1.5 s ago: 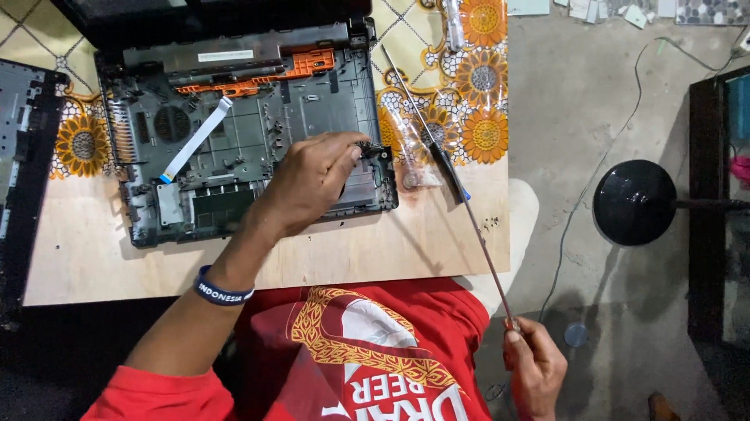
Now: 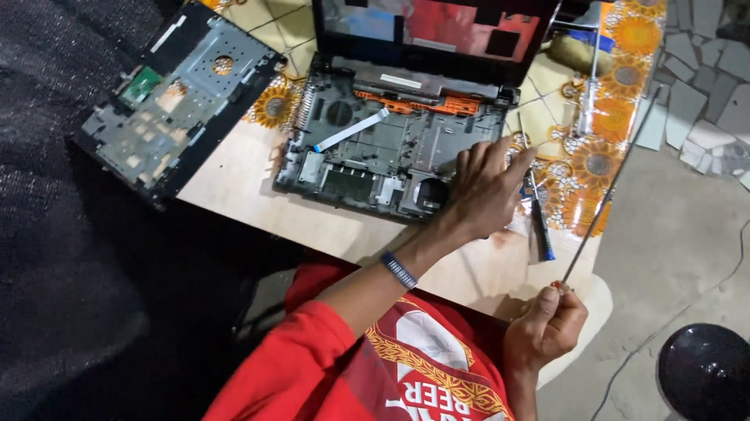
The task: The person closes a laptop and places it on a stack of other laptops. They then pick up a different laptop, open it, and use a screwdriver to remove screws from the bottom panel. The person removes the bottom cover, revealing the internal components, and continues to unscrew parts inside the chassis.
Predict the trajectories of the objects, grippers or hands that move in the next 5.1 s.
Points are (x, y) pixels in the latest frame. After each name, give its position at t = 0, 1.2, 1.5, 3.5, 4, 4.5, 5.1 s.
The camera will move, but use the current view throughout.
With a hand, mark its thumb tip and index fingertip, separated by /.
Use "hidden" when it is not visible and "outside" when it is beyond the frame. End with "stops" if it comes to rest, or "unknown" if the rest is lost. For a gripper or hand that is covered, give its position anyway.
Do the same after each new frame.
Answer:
long red-handled screwdriver: (600, 210) (552, 206) (548, 205) hidden hidden (550, 209) (532, 214)
flat ribbon cable: (352, 130) (251, 124) (251, 130) (242, 141) (243, 144) stops
left hand: (506, 185)/(527, 155) (251, 144)/(252, 142) (239, 155)/(246, 149) (228, 171)/(232, 162) (230, 171)/(236, 164) stops
right hand: (555, 292)/(551, 293) (534, 283)/(544, 281) (530, 279)/(541, 279) unknown

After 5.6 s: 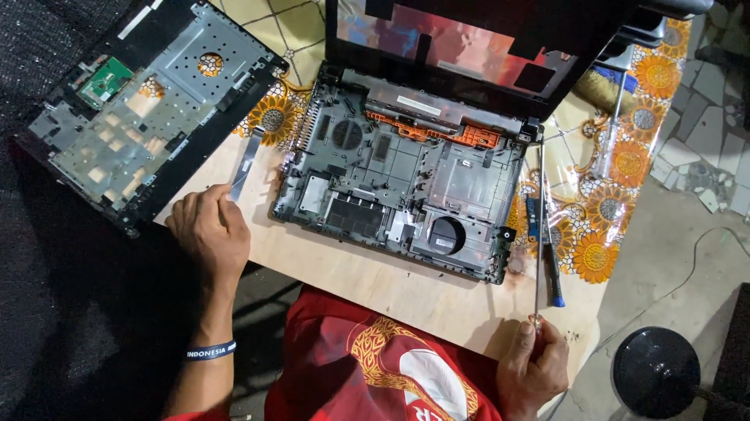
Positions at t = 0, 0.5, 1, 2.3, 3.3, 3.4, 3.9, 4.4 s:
long red-handled screwdriver: (539, 251) (560, 265) (528, 249) (513, 256) stops
flat ribbon cable: (245, 166) (244, 165) (231, 169) (417, 308) (424, 305) (421, 304) (454, 315) (440, 285)
laptop palmrest cover with green board: (149, 110) (149, 110) (149, 110) (149, 110) (134, 119) (112, 124) (55, 155) (331, 230)
left hand: (222, 198)/(227, 190) (223, 198)/(228, 191) (204, 203)/(211, 194) (346, 318)/(351, 304) (80, 183)/(78, 212) (60, 188)/(60, 195) (16, 265)/outside (264, 312)/(257, 284)
right hand: (530, 326)/(540, 322) (555, 339)/(565, 336) (516, 319)/(531, 305) (420, 310)/(411, 294) (432, 305)/(428, 299) (428, 304)/(423, 298) (453, 320)/(453, 320) (445, 293)/(450, 292)

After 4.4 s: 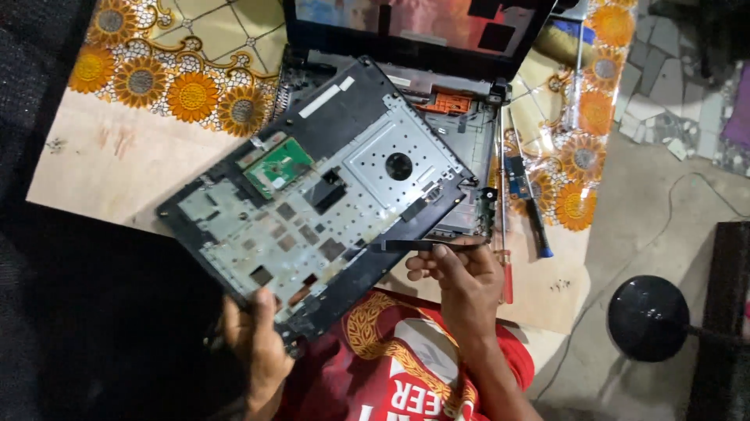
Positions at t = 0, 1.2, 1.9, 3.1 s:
flat ribbon cable: (431, 244) (397, 262) (350, 282) (324, 185)
laptop palmrest cover with green board: (319, 205) (342, 196) (342, 196) (352, 198)
left hand: (262, 293)/(251, 270) (344, 278)/(343, 286) (322, 273)/(344, 282) (296, 160)/(299, 151)
right hand: (437, 251)/(442, 249) (409, 269)/(410, 267) (367, 288)/(361, 284) (332, 205)/(323, 190)

